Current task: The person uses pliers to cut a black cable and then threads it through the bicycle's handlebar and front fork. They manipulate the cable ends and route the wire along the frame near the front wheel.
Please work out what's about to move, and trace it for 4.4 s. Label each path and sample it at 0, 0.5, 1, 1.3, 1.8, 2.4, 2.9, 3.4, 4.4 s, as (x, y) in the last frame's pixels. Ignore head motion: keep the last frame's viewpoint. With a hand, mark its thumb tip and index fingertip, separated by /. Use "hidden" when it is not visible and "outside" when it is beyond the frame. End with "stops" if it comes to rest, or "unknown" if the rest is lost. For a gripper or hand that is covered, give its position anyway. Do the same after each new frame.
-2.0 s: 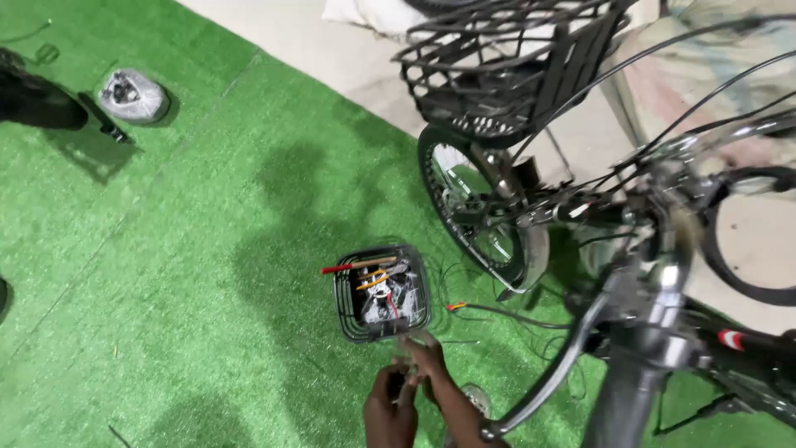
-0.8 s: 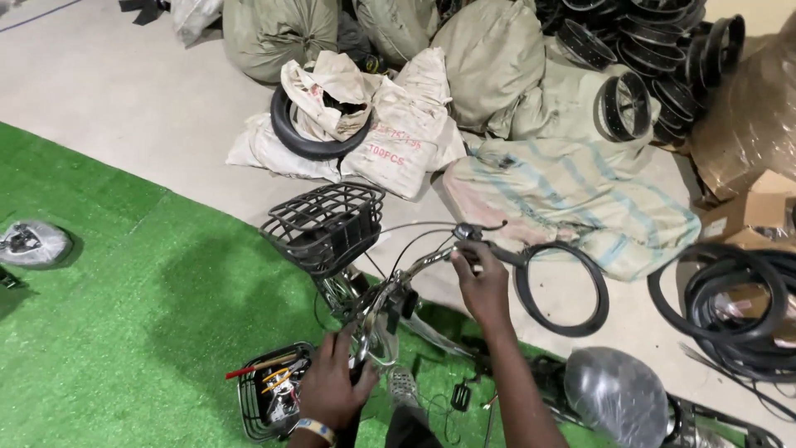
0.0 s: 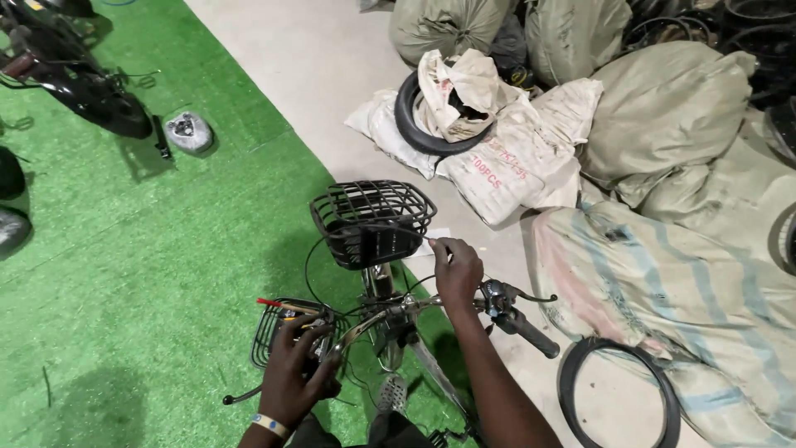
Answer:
black cable housing: (333, 236) (386, 307) (342, 292) (348, 300) (356, 294) (297, 296) (231, 322) (141, 379) (188, 417)
left hand: (337, 354)/(332, 329) (359, 331)/(380, 307) (305, 318)/(314, 311) (322, 320)/(333, 308) (339, 315)/(348, 305) (252, 316)/(261, 311) (146, 337)/(153, 331) (10, 343)/(26, 336) (74, 396)/(82, 383)
right hand: (434, 243)/(434, 245) (419, 307)/(428, 297) (424, 261)/(427, 250) (371, 297)/(371, 280) (384, 291)/(390, 280) (346, 268)/(342, 259) (200, 286)/(193, 281) (274, 305)/(277, 306) (193, 434)/(217, 445)

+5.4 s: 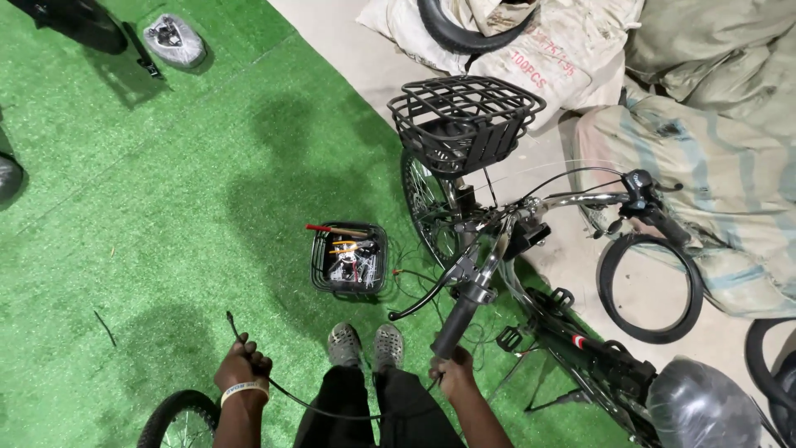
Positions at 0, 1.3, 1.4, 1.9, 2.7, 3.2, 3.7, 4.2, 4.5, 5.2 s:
black cable housing: (348, 417) (255, 200) (269, 211) (293, 254) (274, 235) (228, 209) (173, 289) (274, 323) (301, 358) (201, 347)
yellow-handled pliers: (346, 246) (346, 246) (346, 246) (346, 246) (340, 235) (251, 256) (251, 297) (329, 351) (335, 388) (279, 376)
left hand: (245, 349)/(246, 336) (249, 206)/(258, 209) (257, 213)/(264, 221) (287, 255)/(288, 260) (258, 245)/(266, 245) (218, 223)/(235, 200) (200, 278)/(200, 302) (285, 349)/(287, 309) (231, 377)/(192, 324) (196, 362)/(81, 230)
right hand: (441, 358)/(435, 337) (213, 264)/(225, 257) (250, 262)/(259, 257) (352, 275)/(348, 271) (339, 239)/(341, 252) (231, 284)/(233, 270) (214, 320)/(232, 294) (288, 372)/(309, 360) (306, 407)/(317, 406) (239, 390)/(260, 392)

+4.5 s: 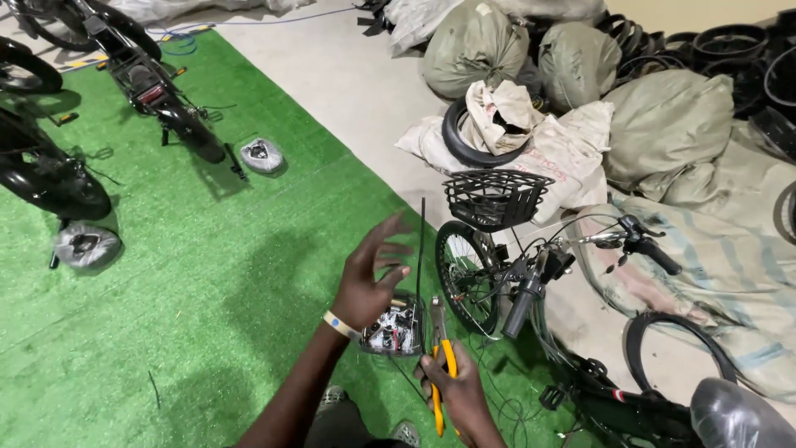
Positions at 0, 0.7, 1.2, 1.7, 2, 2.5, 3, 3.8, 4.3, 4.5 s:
black cable housing: (419, 317) (374, 270) (355, 267) (366, 254) (370, 256) (363, 258) (359, 273) (356, 265) (365, 261) (377, 261)
yellow-handled pliers: (443, 352) (404, 320) (379, 309) (386, 296) (390, 302) (380, 308) (373, 313) (377, 313) (385, 301) (392, 303)
left hand: (412, 270)/(403, 219) (373, 276)/(355, 159) (359, 280)/(333, 164) (366, 256)/(372, 259) (367, 254)/(366, 262) (361, 257)/(361, 259) (358, 273)/(360, 272) (357, 266)/(355, 265) (368, 263)/(368, 259) (377, 270)/(378, 267)
right hand: (424, 360)/(431, 362) (383, 324)/(396, 331) (362, 319)/(372, 317) (372, 312)/(379, 305) (378, 330)/(382, 298) (365, 342)/(384, 304) (358, 340)/(372, 307) (366, 319)/(367, 332) (366, 316)/(375, 322) (377, 318)/(375, 320)

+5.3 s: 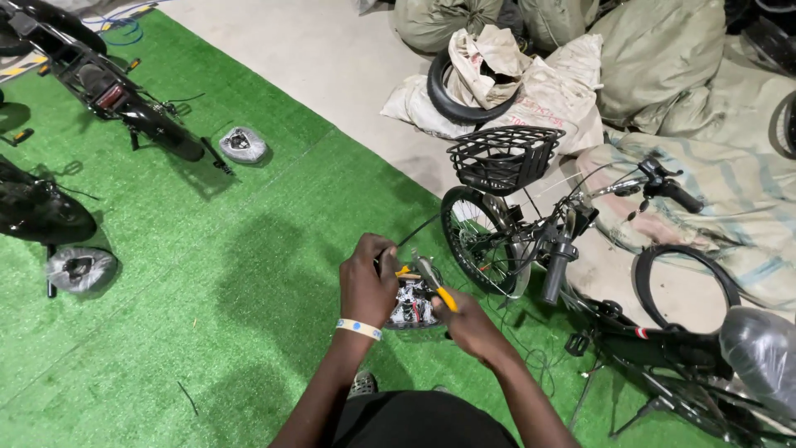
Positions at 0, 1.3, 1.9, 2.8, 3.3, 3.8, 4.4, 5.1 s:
black cable housing: (398, 246) (361, 206) (396, 232) (425, 276) (429, 288) (429, 290) (434, 298) (437, 297)
yellow-handled pliers: (438, 287) (451, 270) (434, 282) (458, 315) (454, 328) (455, 325) (454, 334) (454, 328)
left hand: (389, 254)/(392, 249) (351, 201)/(355, 207) (395, 230)/(399, 234) (426, 274)/(426, 281) (431, 287)/(431, 293) (431, 287)/(430, 294) (436, 299)/(434, 305) (436, 301)/(436, 302)
right hand: (433, 301)/(441, 307) (453, 275)/(430, 277) (435, 283)/(431, 271) (448, 324)/(447, 305) (445, 333)/(437, 325) (445, 329)/(446, 335) (434, 339)/(449, 351) (441, 330)/(453, 330)

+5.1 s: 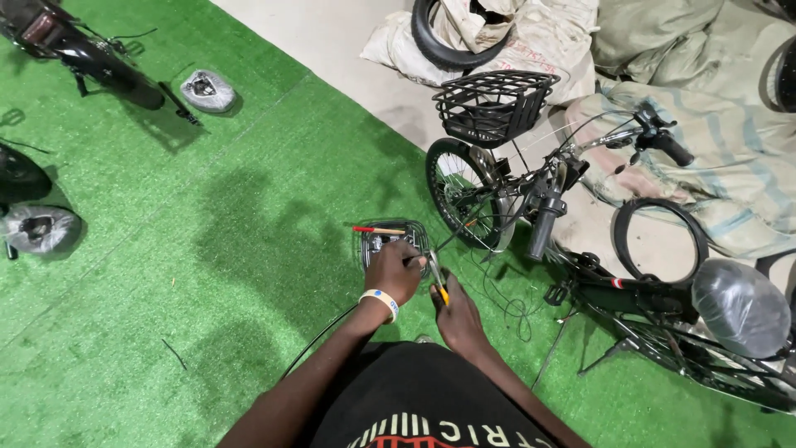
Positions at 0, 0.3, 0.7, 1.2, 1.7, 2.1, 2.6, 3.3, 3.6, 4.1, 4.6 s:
black cable housing: (423, 256) (419, 248) (437, 231) (435, 223) (405, 237) (409, 247) (413, 252) (412, 251) stops
yellow-handled pliers: (440, 286) (447, 296) (463, 290) (446, 273) (434, 290) (431, 297) (435, 298) (434, 295) (437, 294) (436, 288) (423, 278)
left hand: (422, 260)/(422, 261) (419, 252)/(420, 249) (439, 235)/(441, 235) (435, 228)/(435, 225) (397, 247)/(404, 244) (396, 258)/(406, 253) (398, 265)/(409, 260) (401, 259)/(411, 259) (404, 259)/(413, 256) stops
right hand: (428, 289)/(440, 288) (435, 290)/(434, 280) (446, 287)/(441, 262) (442, 272)/(428, 263) (424, 290)/(434, 265) (418, 295)/(420, 268) (421, 292)/(423, 269) (420, 290)/(412, 291) (422, 289)/(418, 300) (417, 292)/(424, 307) (406, 300)/(415, 293)

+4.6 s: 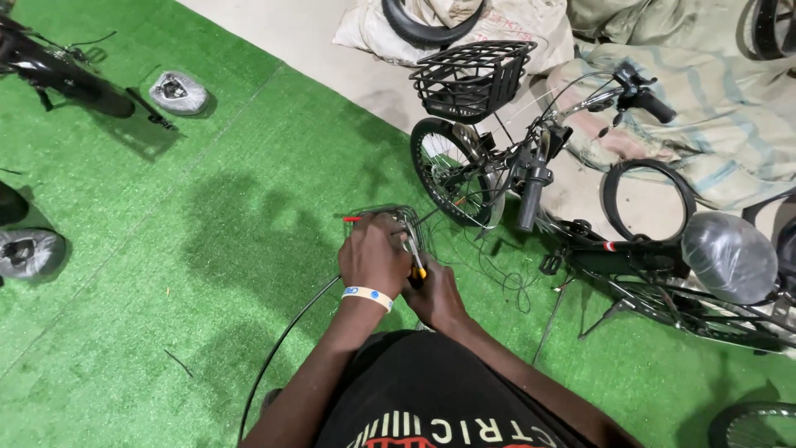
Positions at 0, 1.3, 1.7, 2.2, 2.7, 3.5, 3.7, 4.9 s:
black cable housing: (404, 231) (395, 217) (416, 228) (433, 250) (444, 257) (419, 205) (422, 206) (444, 197)
yellow-handled pliers: (417, 264) (431, 270) (510, 201) (501, 202) (500, 201) (510, 194) (497, 195) (490, 206)
left hand: (401, 245)/(400, 241) (387, 235)/(394, 229) (413, 235)/(417, 227) (430, 251)/(437, 247) (435, 257)/(442, 254) (417, 210)/(422, 208) (409, 212)/(422, 208) (422, 198)/(445, 187)
right hand: (402, 287)/(410, 280) (421, 264)/(411, 272) (486, 193)/(484, 202) (499, 178)/(484, 202) (491, 183)/(485, 204) (456, 182)/(475, 184) (461, 187)/(460, 196) (477, 188)/(471, 194)

